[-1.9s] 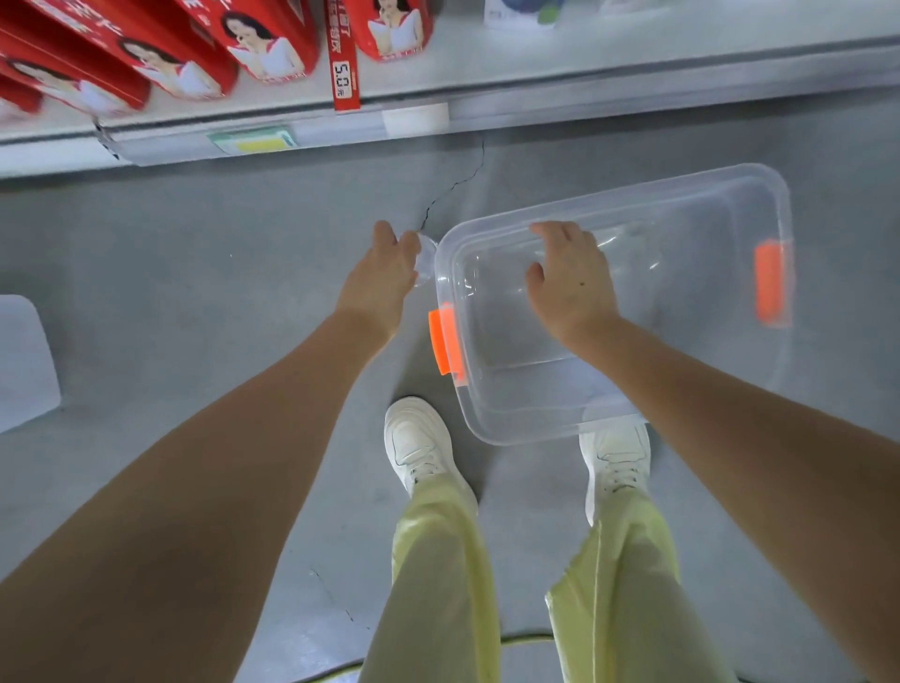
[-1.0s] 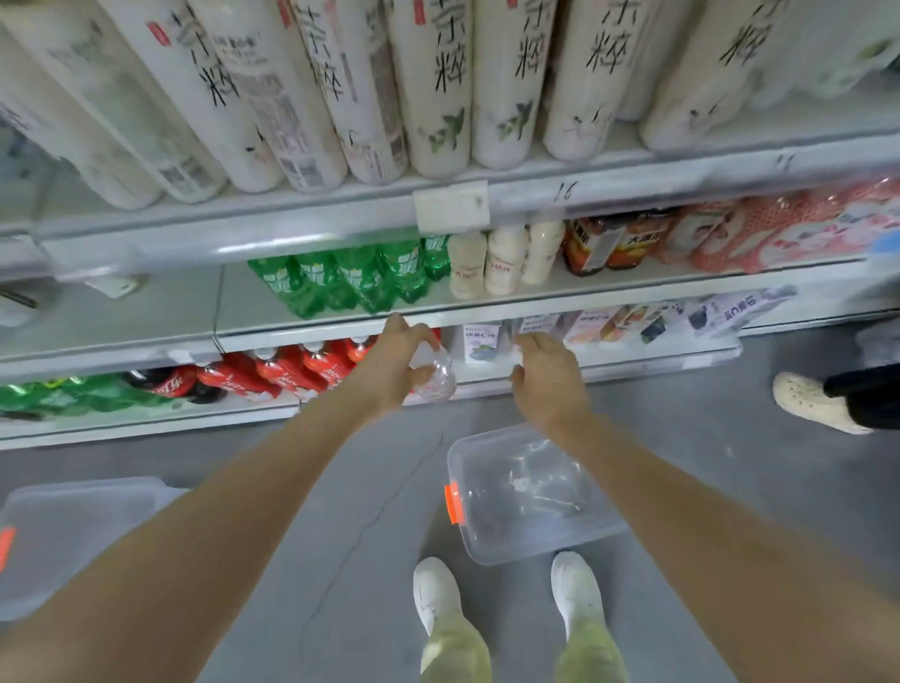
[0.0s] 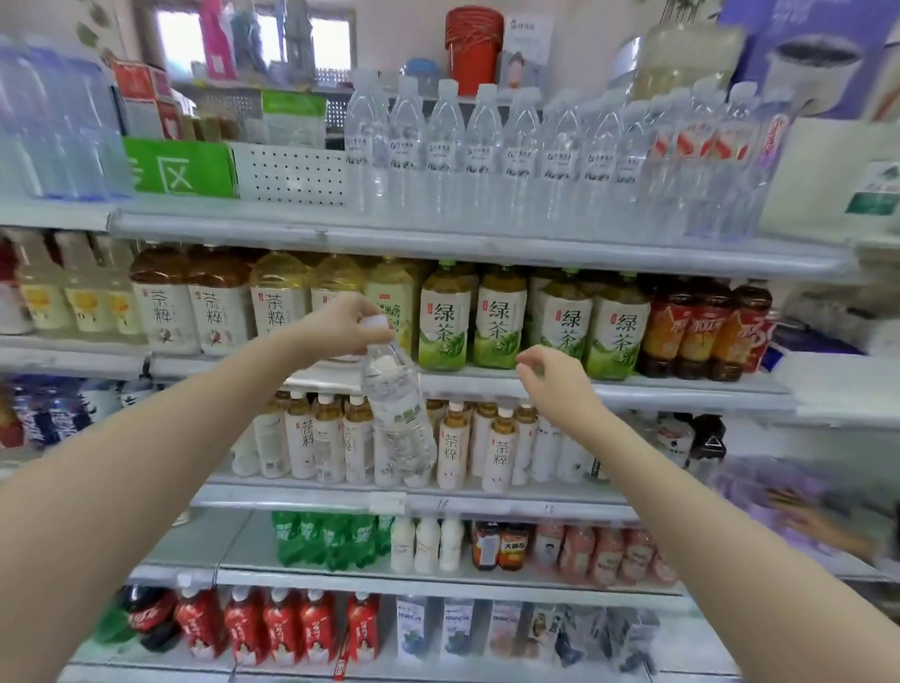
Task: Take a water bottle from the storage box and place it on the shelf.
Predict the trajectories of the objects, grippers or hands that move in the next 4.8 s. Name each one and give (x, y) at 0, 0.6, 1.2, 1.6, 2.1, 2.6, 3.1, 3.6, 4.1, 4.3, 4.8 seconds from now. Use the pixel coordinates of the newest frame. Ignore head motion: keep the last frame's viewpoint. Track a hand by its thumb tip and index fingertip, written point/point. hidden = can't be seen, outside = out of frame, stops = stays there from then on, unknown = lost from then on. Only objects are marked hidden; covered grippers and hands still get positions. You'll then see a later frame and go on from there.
clear water bottle with white cap and pale label: (398, 404) (488, 261) (531, 235) (603, 192) (663, 151) (665, 149) (649, 161) stops
left hand: (396, 337)/(388, 339) (449, 170)/(454, 177) (505, 144)/(500, 144) (522, 195)/(517, 180) (580, 212)/(574, 197) (585, 234)/(569, 230) stops
right hand: (522, 362)/(516, 354) (490, 302)/(509, 252) (520, 279)/(538, 242) (583, 231)/(608, 201) (637, 186)/(666, 167) (635, 182)/(662, 166) (623, 187)/(660, 176) (630, 206)/(650, 182) (627, 205)/(657, 177) stops

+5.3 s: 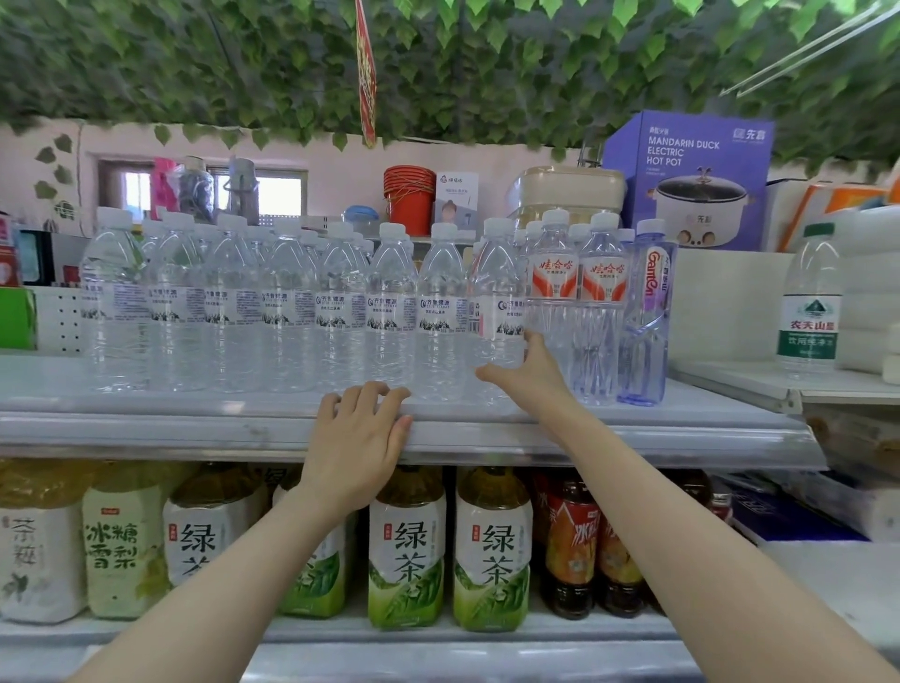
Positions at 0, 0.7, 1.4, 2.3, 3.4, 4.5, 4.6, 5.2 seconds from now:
left hand: (400, 411)/(396, 399) (400, 412)/(396, 400) (400, 414)/(395, 402) (406, 415)/(400, 397) (444, 374)/(463, 305) (483, 368)/(489, 290) (453, 367)/(461, 290) (427, 373)/(436, 300)
right hand: (475, 364)/(520, 322) (476, 365)/(523, 327) (488, 370)/(523, 333) (497, 366)/(520, 334) (542, 378)/(526, 314) (554, 377)/(560, 300) (532, 377)/(534, 302) (491, 384)/(489, 298)

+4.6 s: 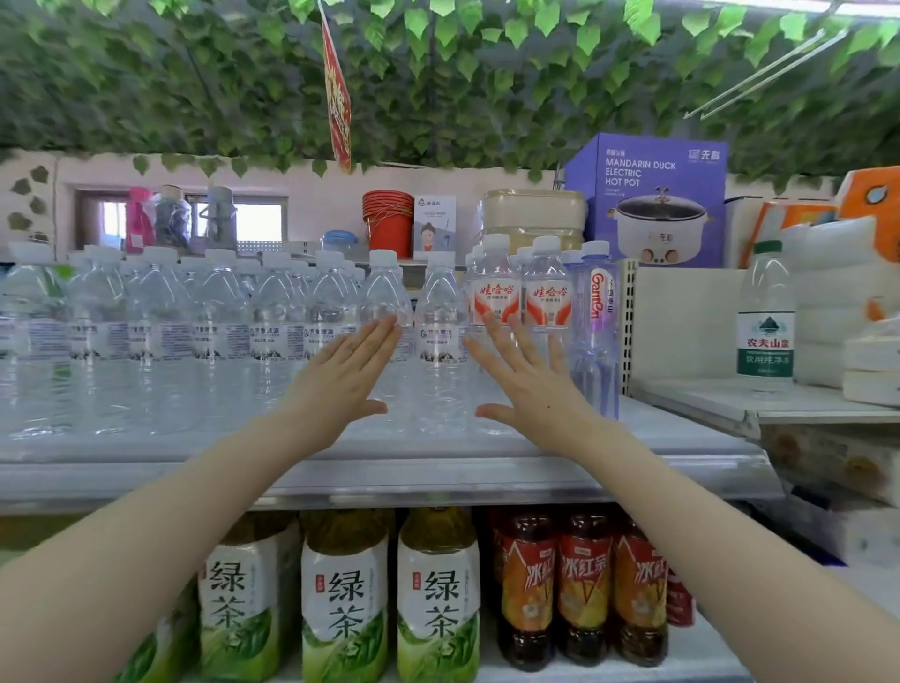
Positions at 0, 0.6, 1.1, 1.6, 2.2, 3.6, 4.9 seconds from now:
left hand: (392, 400)/(394, 320) (365, 406)/(371, 330) (231, 389)/(253, 334) (223, 391)/(252, 339) (185, 387)/(214, 330) (104, 389)/(124, 334) outside
right hand: (475, 408)/(472, 330) (434, 416)/(427, 326) (356, 413)/(346, 323) (361, 415)/(355, 324) (327, 408)/(315, 315) (237, 415)/(204, 329) (73, 395)/(58, 333)

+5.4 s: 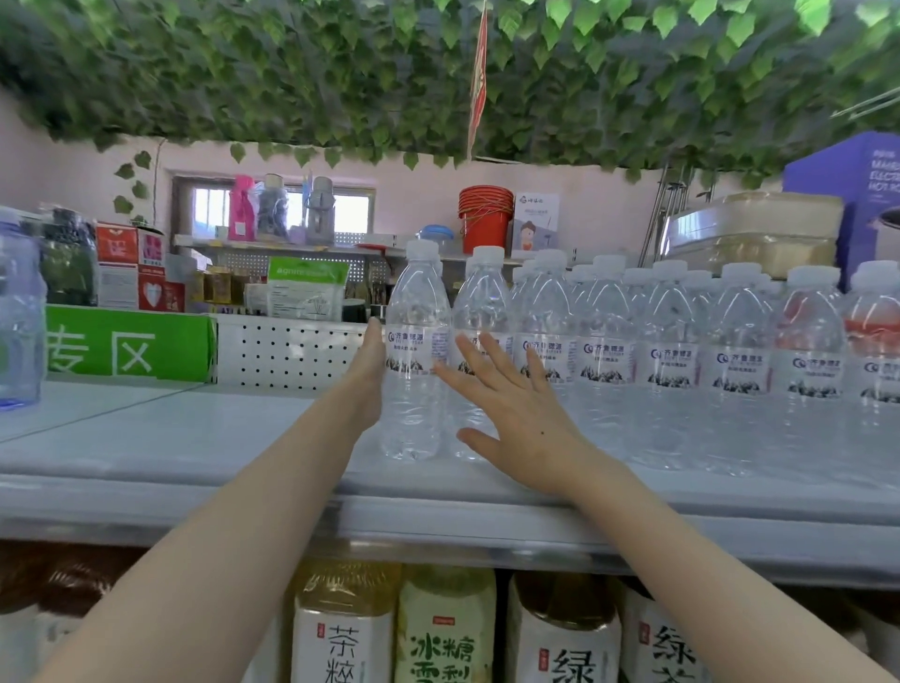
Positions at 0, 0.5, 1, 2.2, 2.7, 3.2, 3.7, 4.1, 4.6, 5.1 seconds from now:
left hand: (375, 309)/(400, 338) (382, 328)/(424, 350) (388, 336)/(430, 358) (382, 316)/(405, 338) (471, 374)/(444, 318) (593, 449)/(566, 388) (679, 420)/(625, 364) (775, 423)/(832, 349) (879, 413)/(882, 342) outside
right hand: (457, 422)/(435, 355) (458, 421)/(441, 353) (462, 417)/(449, 349) (472, 423)/(458, 346) (628, 435)/(614, 372) (650, 424)/(636, 363) (799, 422)/(814, 340) (896, 439)/outside outside outside

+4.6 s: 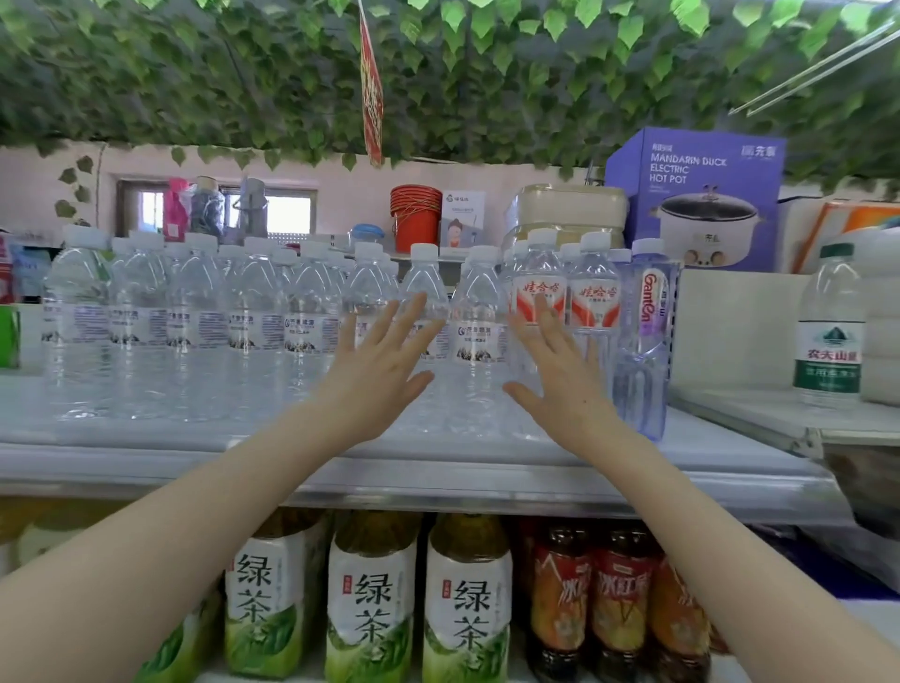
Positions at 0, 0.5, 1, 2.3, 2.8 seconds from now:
left hand: (435, 367)/(440, 306) (573, 397)/(597, 345) (582, 390)/(607, 344) (550, 402)/(578, 360) (553, 403)/(581, 361)
right hand: (503, 377)/(511, 302) (674, 326)/(660, 330) (678, 310)/(634, 326) (676, 321)/(652, 336) (677, 324)/(657, 349)

